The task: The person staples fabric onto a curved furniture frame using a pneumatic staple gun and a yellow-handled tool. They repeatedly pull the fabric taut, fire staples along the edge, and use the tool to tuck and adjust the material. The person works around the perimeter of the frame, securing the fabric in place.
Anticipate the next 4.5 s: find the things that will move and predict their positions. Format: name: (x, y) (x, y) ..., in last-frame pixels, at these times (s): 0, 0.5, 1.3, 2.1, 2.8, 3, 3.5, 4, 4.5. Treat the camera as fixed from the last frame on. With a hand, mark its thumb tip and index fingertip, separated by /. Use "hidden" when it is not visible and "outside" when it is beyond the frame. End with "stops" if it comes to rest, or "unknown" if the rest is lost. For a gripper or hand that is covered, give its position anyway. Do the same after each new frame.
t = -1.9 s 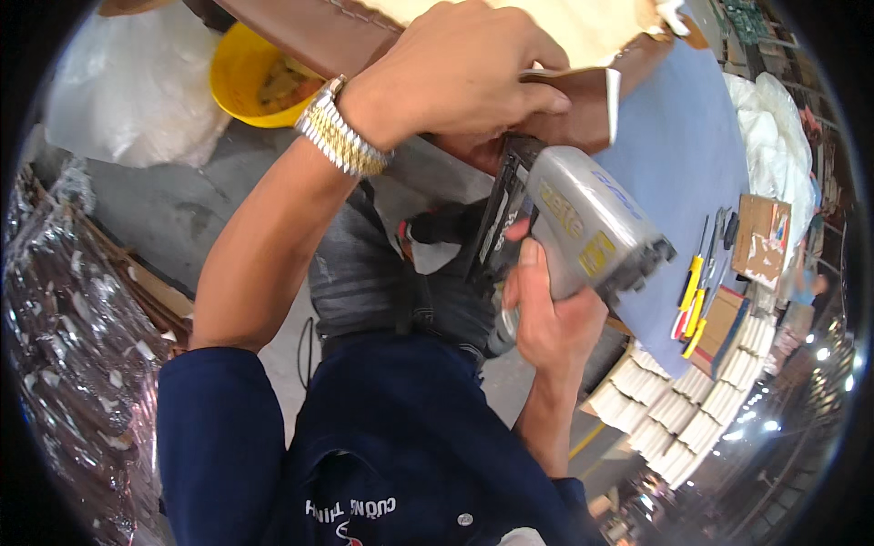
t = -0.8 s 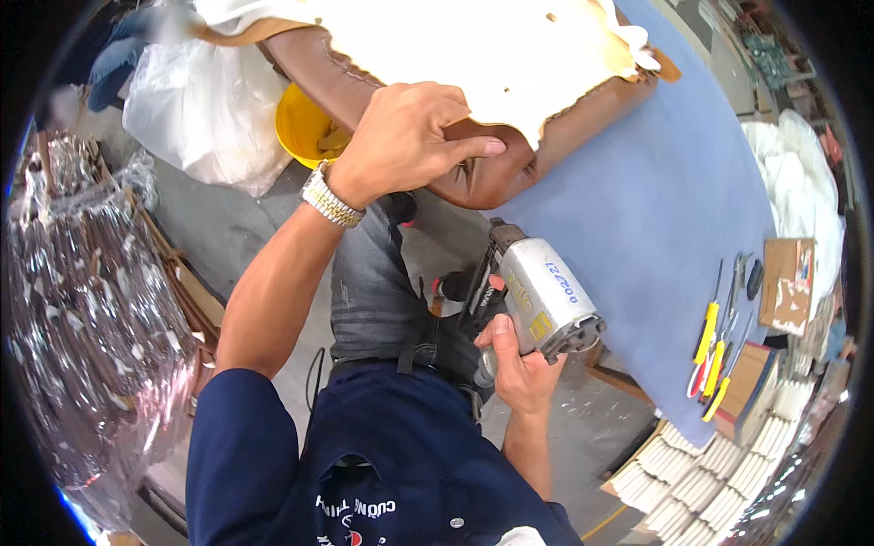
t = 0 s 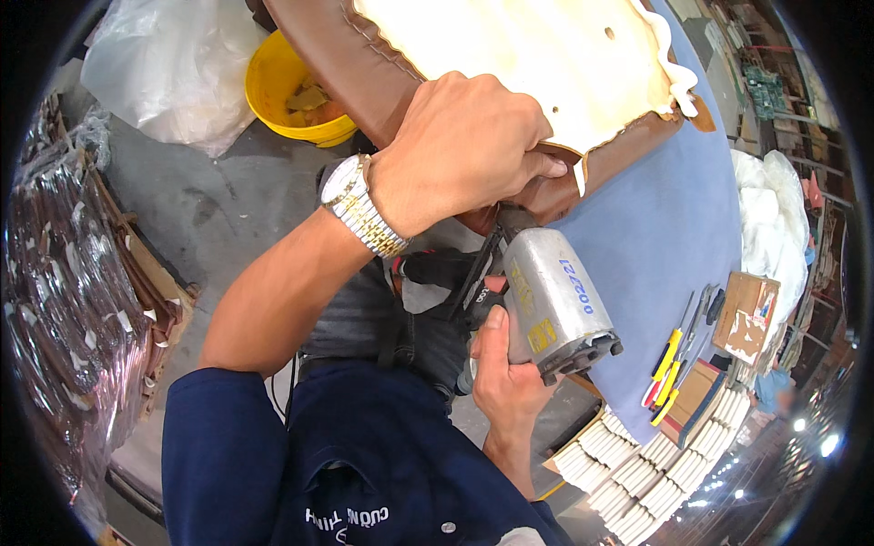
silver pneumatic staple gun: (539, 300) (550, 294) (624, 309) (623, 315) (508, 300) (497, 316) (512, 298) (523, 311) (525, 328)
brown leather seat cushion with wooden base: (505, 55) (513, 77) (570, 55) (563, 50) (523, 37) (522, 42) (524, 47) (512, 54) (534, 46)
left hand: (550, 164)/(520, 141) (552, 173)/(517, 143) (528, 68)/outside (438, 174)/(468, 120) (525, 173)/(499, 140) (532, 169)/(499, 137) (530, 159)/(497, 136) (519, 165)/(492, 152) (507, 142)/(510, 117)
right hand: (494, 316)/(526, 276) (493, 319)/(511, 286) (653, 309)/(648, 283) (647, 316)/(643, 291) (462, 318)/(492, 277) (462, 327)/(491, 288) (466, 309)/(474, 273) (476, 322)/(494, 279) (493, 349)/(525, 309)

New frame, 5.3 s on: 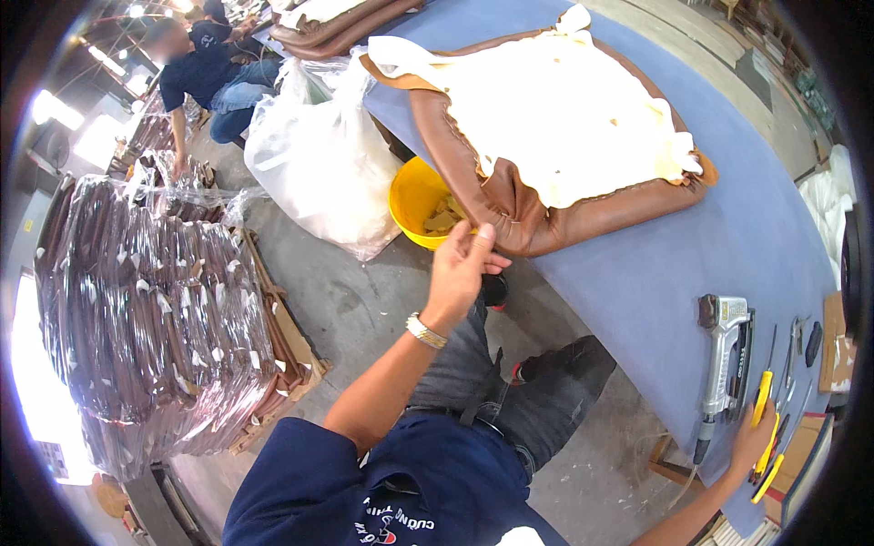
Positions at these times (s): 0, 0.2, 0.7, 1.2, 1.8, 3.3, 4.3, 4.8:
silver pneumatic staple gun: (724, 358) (724, 358) (724, 358) (724, 358) (724, 358) (724, 358) (726, 333) (671, 334)
yellow and blue handled screwdriver: (765, 385) (772, 375) (608, 307) (594, 264) (565, 298) (551, 399) (768, 380) (768, 380)
left hand: (486, 225)/(492, 221) (495, 226)/(501, 221) (546, 208)/(537, 158) (523, 206)/(514, 200) (525, 212)/(520, 205) (459, 307)/(465, 314) (535, 224)/(508, 211) (529, 222)/(519, 204)
right hand: (756, 408)/(770, 399) (764, 407)/(776, 395) (618, 351)/(620, 306) (609, 327)/(597, 280) (573, 329)/(574, 305) (560, 410)/(564, 385) (714, 348)/(738, 326) (664, 365)/(669, 359)

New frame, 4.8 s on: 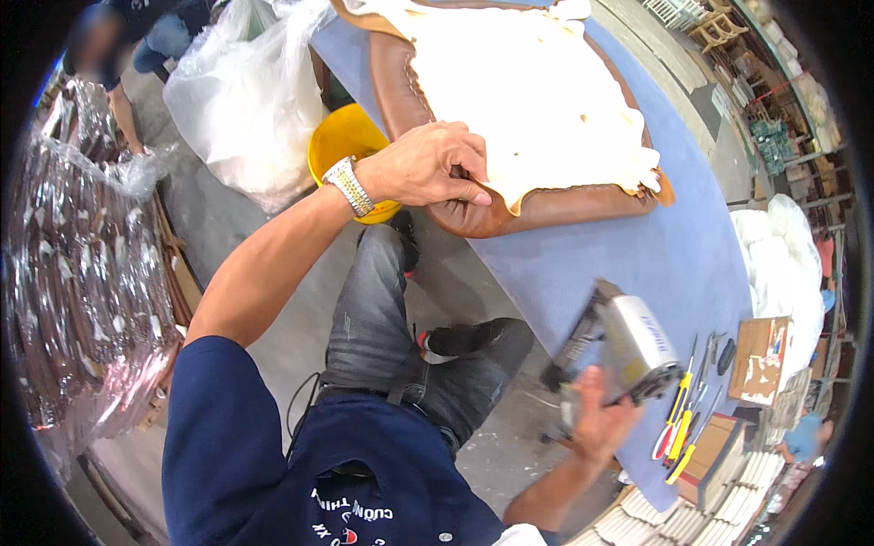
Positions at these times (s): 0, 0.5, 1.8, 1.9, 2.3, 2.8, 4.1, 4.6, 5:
silver pneumatic staple gun: (617, 348) (489, 303) (489, 348) (472, 365) (460, 364) (506, 313) (499, 259) (469, 357) (476, 357)
brown leather seat cushion with wooden base: (519, 106) (509, 117) (518, 112) (519, 113) (527, 114) (509, 119) (510, 132) (510, 106) (516, 113)
left hand: (483, 210)/(474, 187) (494, 198)/(489, 190) (493, 202)/(466, 177) (502, 210)/(478, 168) (477, 207)/(484, 173) (490, 204)/(472, 184) (489, 201)/(478, 193) (488, 230)/(497, 176) (467, 210)/(474, 167)
right hand: (600, 369)/(602, 362) (471, 329)/(499, 299) (460, 367)/(469, 353) (450, 379)/(463, 363) (440, 382)/(461, 354) (469, 338)/(492, 311) (490, 294)/(504, 265) (444, 376)/(453, 363) (450, 375)/(463, 356)

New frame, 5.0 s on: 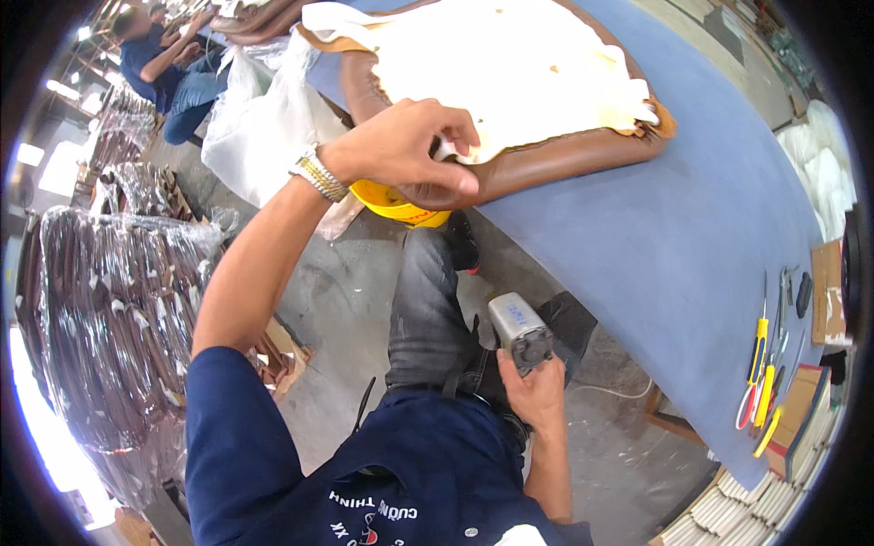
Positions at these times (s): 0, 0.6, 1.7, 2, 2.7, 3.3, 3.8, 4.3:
silver pneumatic staple gun: (519, 333) (515, 271) (536, 235) (538, 320) (511, 284) (533, 288) (557, 265) (568, 264)
brown leather seat cushion with wooden base: (498, 82) (471, 92) (469, 92) (455, 93) (462, 98) (455, 99) (466, 91) (465, 100)
left hand: (469, 185)/(468, 144) (487, 176)/(469, 164) (487, 168)/(476, 166) (469, 183)/(464, 164) (468, 176)/(455, 170) (460, 181)/(446, 174) (494, 174)/(469, 165) (489, 171)/(474, 169)
right hand: (500, 357)/(513, 336) (492, 298)/(506, 260) (516, 270)/(518, 241) (516, 340)/(528, 307) (485, 310)/(499, 269) (505, 317)/(520, 275) (527, 291)/(546, 252) (541, 288)/(559, 246)

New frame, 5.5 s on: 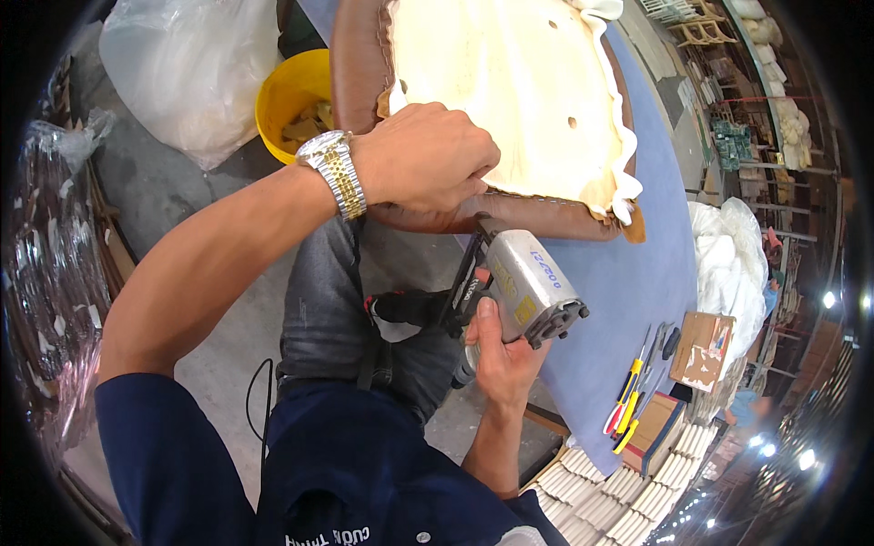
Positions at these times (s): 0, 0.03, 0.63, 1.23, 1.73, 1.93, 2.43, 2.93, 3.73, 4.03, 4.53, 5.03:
silver pneumatic staple gun: (516, 285) (516, 282) (512, 275) (505, 259) (495, 286) (501, 270) (502, 263) (493, 271) (621, 299) (606, 319) stops
yellow and blue handled screwdriver: (634, 370) (634, 370) (634, 370) (634, 370) (634, 370) (634, 370) (634, 370) (634, 370) (634, 370) (634, 370) (646, 357) (530, 327)
left hand: (471, 186)/(450, 175) (471, 186)/(450, 175) (477, 174)/(457, 164) (489, 170)/(456, 156) (461, 180)/(438, 165) (462, 178)/(439, 167) (466, 182)/(446, 162) (465, 177)/(445, 164) (542, 168)/(523, 152) (341, 48)/(317, 14) (379, 56)/(334, 19) (394, 60)/(353, 20)
right hand: (483, 302)/(511, 264) (483, 298)/(511, 260) (480, 287)/(496, 256) (468, 270)/(477, 249) (462, 303)/(489, 265) (461, 290)/(489, 252) (462, 278)/(479, 249) (456, 290)/(479, 251) (610, 312)/(630, 300) (619, 363)/(632, 357) (631, 373)/(642, 367) (526, 363)/(527, 325)

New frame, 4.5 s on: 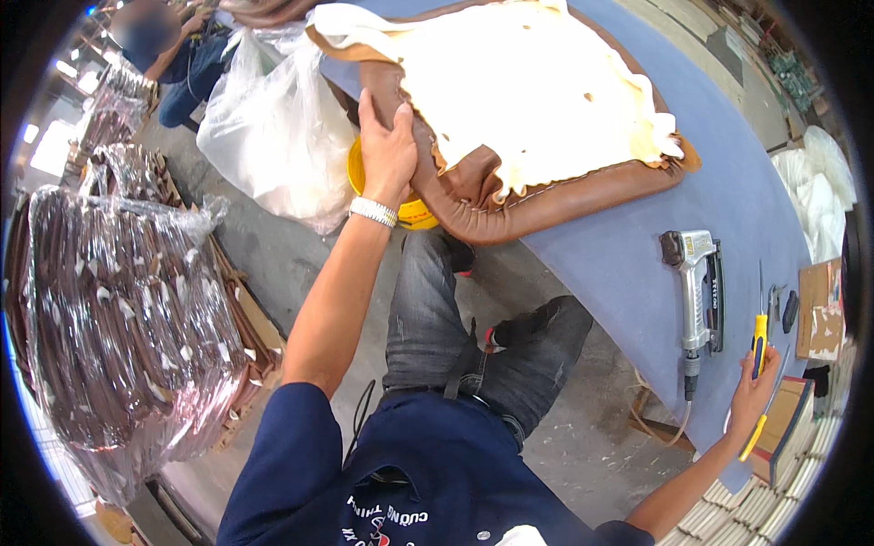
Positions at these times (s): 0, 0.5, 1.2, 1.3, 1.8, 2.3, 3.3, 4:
yellow and blue handled screwdriver: (759, 332) (569, 283) (561, 261) (563, 266) (557, 265) (559, 271) (529, 296) (524, 284)
brown leather seat cushion with wooden base: (522, 109) (524, 115) (513, 129) (513, 135) (518, 133) (512, 148) (521, 122) (520, 120)
left hand: (406, 107)/(368, 92) (417, 106)/(382, 88) (411, 100)/(388, 83) (409, 106)/(393, 87) (407, 101)/(396, 82) (404, 112)/(396, 93) (404, 98)/(399, 80) (403, 100)/(398, 83)
right hand: (750, 359)/(761, 349) (594, 337)/(575, 288) (600, 331)/(568, 279) (591, 328)/(566, 287) (583, 334)/(560, 279) (576, 324)/(565, 292) (523, 318)/(538, 293) (518, 310)/(534, 279)

